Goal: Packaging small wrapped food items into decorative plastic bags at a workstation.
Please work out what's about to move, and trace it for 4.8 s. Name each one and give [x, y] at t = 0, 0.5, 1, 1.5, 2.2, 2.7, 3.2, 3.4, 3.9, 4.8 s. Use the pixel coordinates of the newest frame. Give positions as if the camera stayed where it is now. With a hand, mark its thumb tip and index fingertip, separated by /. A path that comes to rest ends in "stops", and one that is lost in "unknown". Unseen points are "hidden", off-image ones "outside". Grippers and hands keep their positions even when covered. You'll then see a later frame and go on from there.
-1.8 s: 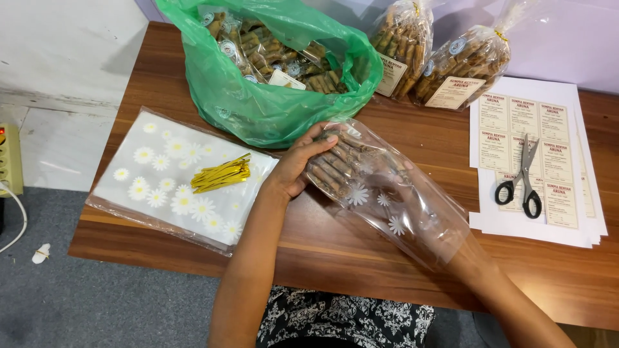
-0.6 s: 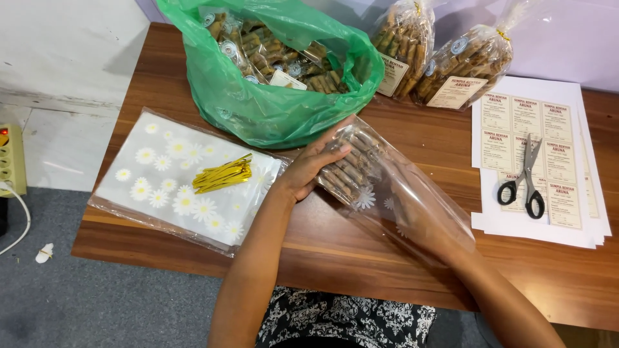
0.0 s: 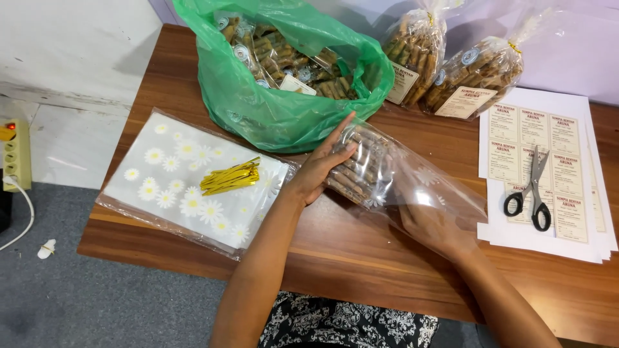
clear daisy-print bag holding wrapped snack rolls: [395, 181] [401, 184] [410, 179] [411, 183] [412, 186] [413, 187] [412, 189] [412, 187] [409, 182] [405, 179]
left hand: [355, 144]/[349, 110] [364, 148]/[358, 113] [365, 151]/[355, 121] [372, 156]/[362, 128] [366, 156]/[357, 132] [365, 154]/[360, 133] [366, 154]/[362, 131] [364, 154]/[358, 132] [371, 151]/[360, 124] [351, 140]/[342, 104]
right hand: [394, 197]/[382, 162] [399, 197]/[394, 163] [409, 209]/[385, 182] [417, 195]/[408, 161] [411, 219]/[402, 222] [412, 219]/[383, 212] [413, 225]/[380, 219] [416, 201]/[405, 203] [417, 195]/[404, 176] [494, 222]/[477, 223]

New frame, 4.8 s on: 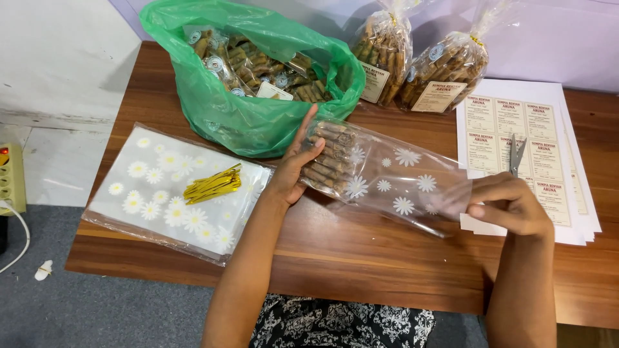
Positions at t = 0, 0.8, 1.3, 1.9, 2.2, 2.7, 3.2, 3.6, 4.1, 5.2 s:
clear daisy-print bag holding wrapped snack rolls: [379, 174] [373, 177] [361, 174] [364, 178] [368, 183] [370, 178] [368, 164] [371, 164] [372, 164] [374, 174]
small snack roll packet with round blue sticker: hidden hidden hidden [317, 85] [329, 84] [406, 69] [490, 181] [470, 197] [425, 164] [368, 158]
left hand: [324, 140]/[315, 106] [301, 134]/[299, 101] [300, 134]/[300, 108] [303, 138]/[304, 111] [311, 142]/[312, 113] [310, 141]/[310, 116] [309, 136]/[307, 113] [311, 135]/[309, 111] [312, 136]/[308, 111] [322, 145]/[319, 116]
right hand: [467, 210]/[451, 213] [436, 100]/[425, 111] [314, 100]/[317, 93] [320, 95]/[318, 84] [340, 89]/[338, 73] [415, 75]/[419, 58] [495, 187]/[491, 151] [485, 200]/[478, 192] [438, 198]/[434, 158] [370, 189]/[366, 167]

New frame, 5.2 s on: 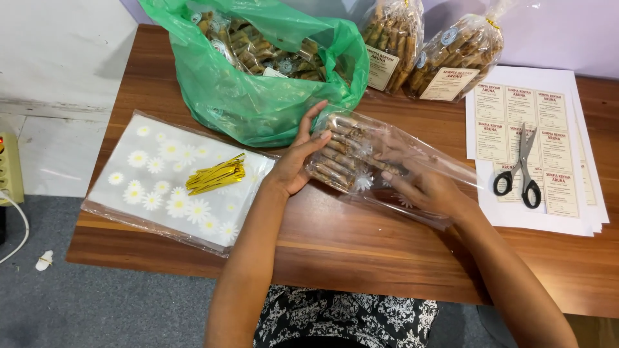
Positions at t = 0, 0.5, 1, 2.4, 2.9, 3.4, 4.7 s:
clear daisy-print bag holding wrapped snack rolls: [382, 164] [376, 169] [371, 167] [371, 170] stops
small snack roll packet with round blue sticker: [375, 147] [351, 144] [342, 138] hidden hidden hidden hidden
left hand: [329, 134]/[324, 103] [322, 126]/[325, 115] [318, 126]/[321, 111] [322, 124]/[325, 109] [326, 128]/[328, 112] [327, 128]/[329, 115] [327, 128]/[330, 117]
right hand: [378, 180]/[373, 157] [364, 187]/[357, 165] [364, 187]/[352, 161] [403, 208]/[383, 170] [405, 202]/[383, 161] [391, 191]/[377, 155] [420, 208]/[376, 161]

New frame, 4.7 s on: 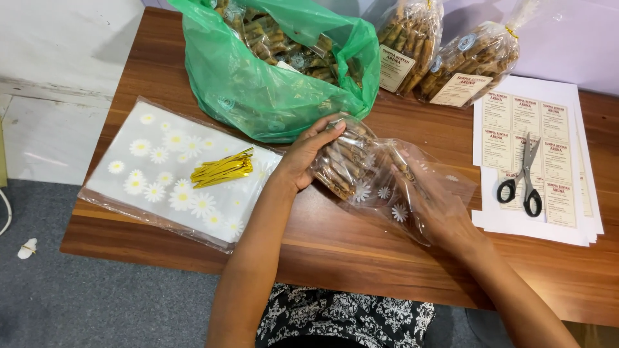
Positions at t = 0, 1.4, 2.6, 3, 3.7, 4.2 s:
clear daisy-print bag holding wrapped snack rolls: [387, 174] [392, 175] [393, 170] [393, 168] [403, 177] [394, 179]
left hand: [342, 126]/[343, 115] [348, 129]/[350, 110] [345, 125]/[338, 118] [339, 121]/[346, 102] [362, 139]/[369, 121] [445, 175]/[436, 180]
right hand: [430, 212]/[390, 163] [423, 187]/[410, 177] [421, 198]/[401, 160] [412, 183]/[392, 155] [412, 177]/[403, 157] [414, 203]/[416, 193]

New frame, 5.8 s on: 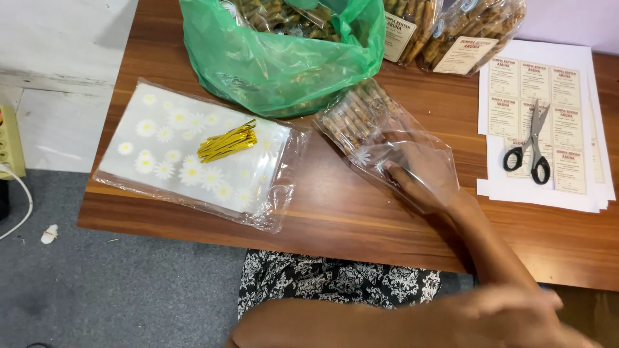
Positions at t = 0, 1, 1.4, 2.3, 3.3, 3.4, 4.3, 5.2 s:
clear daisy-print bag holding wrapped snack rolls: [384, 143] [398, 154] [399, 152] [391, 154] [397, 150] [399, 148] [403, 100] [432, 112]
right hand: [383, 169]/[389, 145] [417, 174]/[405, 142] [399, 163]/[404, 135] [402, 166]/[399, 137] [415, 158]/[403, 124] [419, 161]/[398, 119] [413, 141]/[422, 90] [478, 122]/[477, 115]

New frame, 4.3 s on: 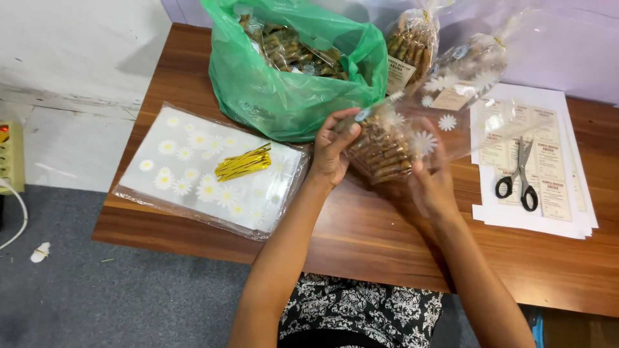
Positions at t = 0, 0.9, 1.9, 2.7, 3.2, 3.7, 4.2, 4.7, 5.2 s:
clear daisy-print bag holding wrapped snack rolls: [411, 130] [437, 142] [453, 140] [453, 150] [447, 147] [429, 168] [419, 184] stops
left hand: [357, 126]/[353, 109] [408, 151]/[400, 145] [389, 148]/[384, 139] [412, 195]/[408, 125] [401, 188]/[393, 143] [382, 150]/[365, 105] [380, 136]/[378, 107] [391, 156]/[377, 106] [395, 156]/[388, 106]
right hand: [421, 165]/[427, 122] [476, 151]/[475, 145] [482, 146]/[476, 140] [478, 154]/[480, 133] [589, 120]/[585, 107] [505, 191]/[473, 162] [426, 204]/[409, 185] [416, 201]/[411, 162] [421, 198]/[421, 163]

